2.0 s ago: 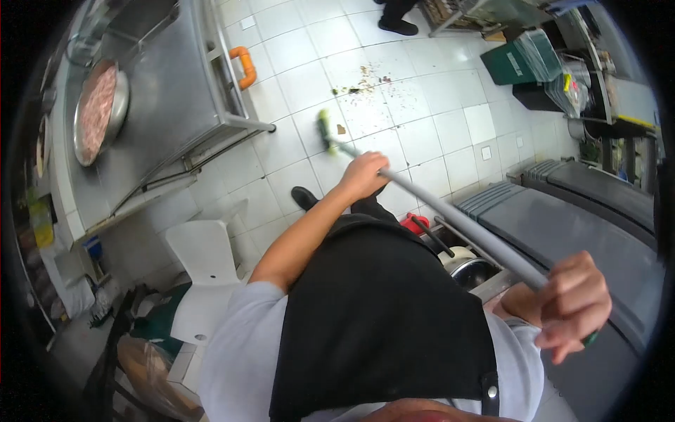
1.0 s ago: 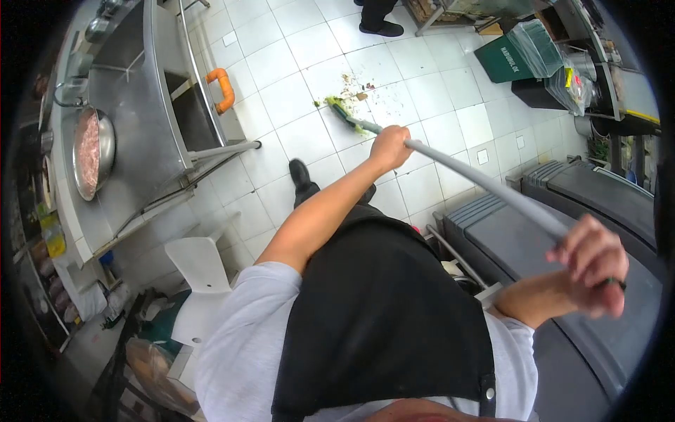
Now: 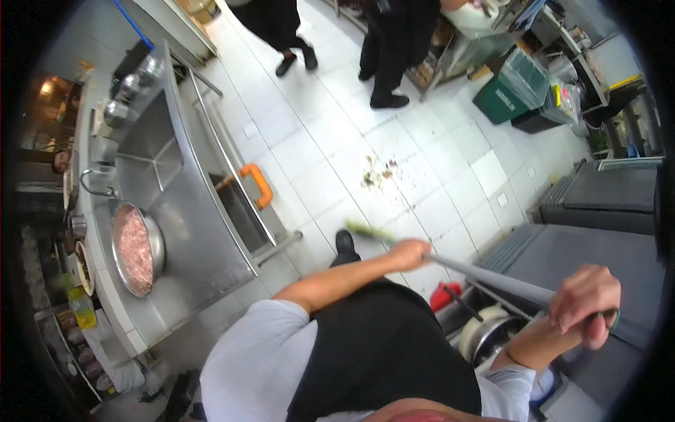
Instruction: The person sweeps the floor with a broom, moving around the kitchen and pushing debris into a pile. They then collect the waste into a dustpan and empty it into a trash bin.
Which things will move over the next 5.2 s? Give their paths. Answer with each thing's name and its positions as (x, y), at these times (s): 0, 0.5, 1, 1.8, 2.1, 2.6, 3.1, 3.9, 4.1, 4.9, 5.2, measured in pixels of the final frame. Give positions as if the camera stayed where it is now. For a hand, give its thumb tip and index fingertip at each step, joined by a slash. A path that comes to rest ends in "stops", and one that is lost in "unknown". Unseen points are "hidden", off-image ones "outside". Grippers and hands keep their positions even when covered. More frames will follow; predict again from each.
green-bristled broom with gray handle: (432, 257) (480, 314) (494, 338) (533, 266) (520, 237) (553, 216) (511, 176) (495, 128) (481, 105) (499, 147) (430, 177)
left hand: (426, 263)/(424, 256) (455, 292)/(453, 284) (464, 325)/(467, 321) (505, 278)/(505, 277) (486, 242)/(481, 237) (525, 214)/(517, 213) (487, 197)/(480, 196) (477, 153)/(469, 152) (455, 119)/(448, 119) (461, 154)/(457, 150) (407, 182)/(402, 177)
right hand: (591, 328)/(567, 320) (554, 405)/(541, 392) outside/(528, 412) (590, 324)/(584, 325) (586, 299)/(580, 301) (618, 304)/(614, 292) (611, 191)/(600, 202) (615, 157)/(601, 159) (602, 146)/(586, 144) (617, 184)/(606, 180) (527, 193)/(532, 192)

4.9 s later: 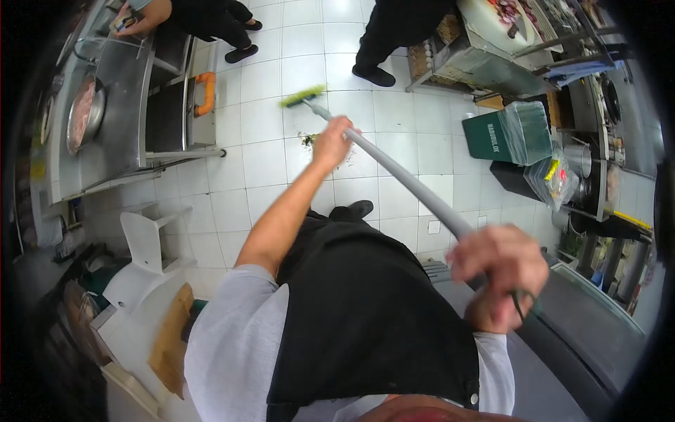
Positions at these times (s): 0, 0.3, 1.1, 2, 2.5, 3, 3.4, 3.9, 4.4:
green-bristled broom with gray handle: (351, 134) (289, 140) (278, 191) (546, 228) (551, 176) (559, 159) (523, 152) (454, 164) (471, 143)
left hand: (353, 138)/(350, 131) (301, 143)/(301, 136) (300, 190)/(288, 193) (490, 218)/(492, 211) (505, 170)/(499, 164) (527, 167)/(524, 164) (482, 148)/(475, 150) (414, 156)/(412, 156) (455, 133)/(448, 134)
right hand: (485, 310)/(481, 283) (323, 202)/(338, 207) (364, 329)/(405, 311) (601, 332)/(597, 312) (614, 225)/(606, 219) (625, 182)/(614, 189) (610, 165)/(597, 174) (581, 163)/(565, 179) (532, 140)/(516, 142)

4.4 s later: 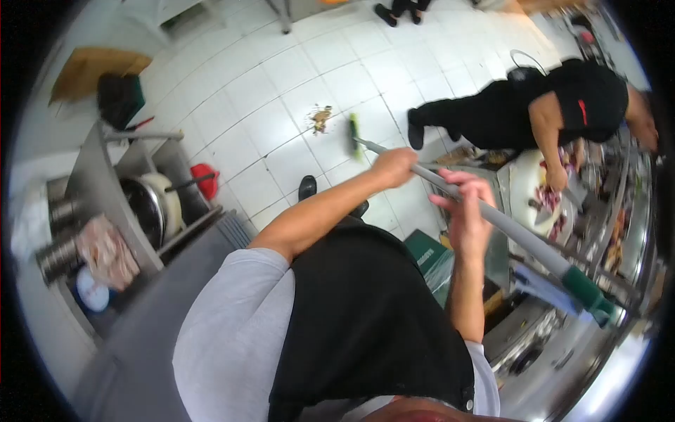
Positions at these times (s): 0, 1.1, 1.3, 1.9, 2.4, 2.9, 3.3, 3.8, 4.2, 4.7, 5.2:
green-bristled broom with gray handle: (420, 171) (329, 48) (318, 70) (335, 91) (346, 115) (370, 115) (333, 143) (330, 123) (372, 130) (360, 144) (336, 111)
red dustpan with long black handle: (205, 180) (205, 180) (204, 179) (242, 151) (288, 134) (289, 142) (298, 137) (293, 147) (293, 149) (295, 168) (295, 173)
left hand: (414, 173)/(409, 167) (172, 178)/(181, 186) (174, 177)/(182, 183) (224, 156)/(223, 160) (281, 147)/(277, 143) (279, 150)/(276, 146) (293, 141)/(291, 139) (288, 158)/(282, 154) (287, 167)/(281, 162) (294, 185)/(289, 181) (293, 192)/(288, 191)
right hand: (479, 186)/(462, 182) (338, 34)/(333, 47) (326, 58)/(326, 73) (346, 89)/(354, 106) (347, 119)/(351, 128) (387, 107)/(376, 120) (353, 138)/(345, 158) (341, 115)/(334, 130) (404, 126)/(390, 146) (385, 134)/(374, 153) (328, 104)/(333, 118)

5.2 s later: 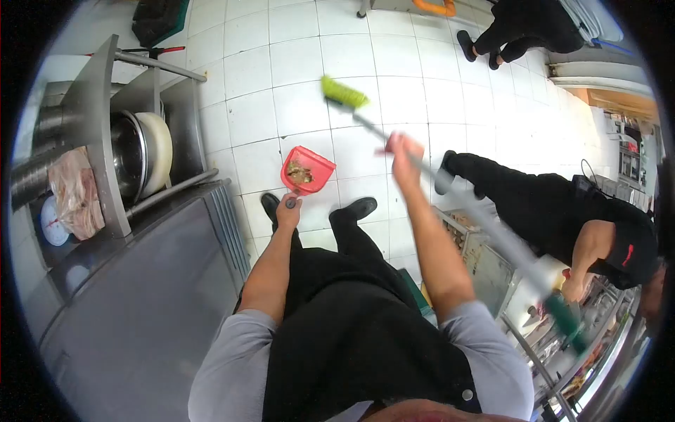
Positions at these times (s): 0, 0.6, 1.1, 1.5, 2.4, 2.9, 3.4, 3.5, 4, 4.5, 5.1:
green-bristled broom with gray handle: (397, 146) (410, 243) (383, 336) (405, 365) (351, 377) (338, 366) (351, 370) (354, 371) (376, 365) (432, 322) (441, 114)
red dustpan with long black handle: (307, 170) (276, 190) (278, 204) (327, 257) outside (420, 410) (411, 421) (424, 420) (423, 325) (240, 131) (211, 148)
left hand: (300, 200)/(295, 196) (267, 216)/(262, 210) (267, 221)/(264, 217) (284, 264)/(282, 261) (408, 408)/(413, 412) (388, 389)/(390, 391) (382, 407)/(386, 409) (386, 408)/(391, 409) (379, 318)/(373, 314) (235, 126)/(231, 129) (181, 155)/(185, 160)
right hand: (392, 133)/(389, 150) (443, 245)/(422, 249) (425, 351)/(396, 350) (421, 366)/(407, 363) (358, 380)/(355, 369) (345, 368)/(342, 360) (357, 372)/(353, 363) (362, 372)/(357, 363) (386, 365)/(377, 359) (458, 326)/(445, 319) (470, 90)/(453, 107)

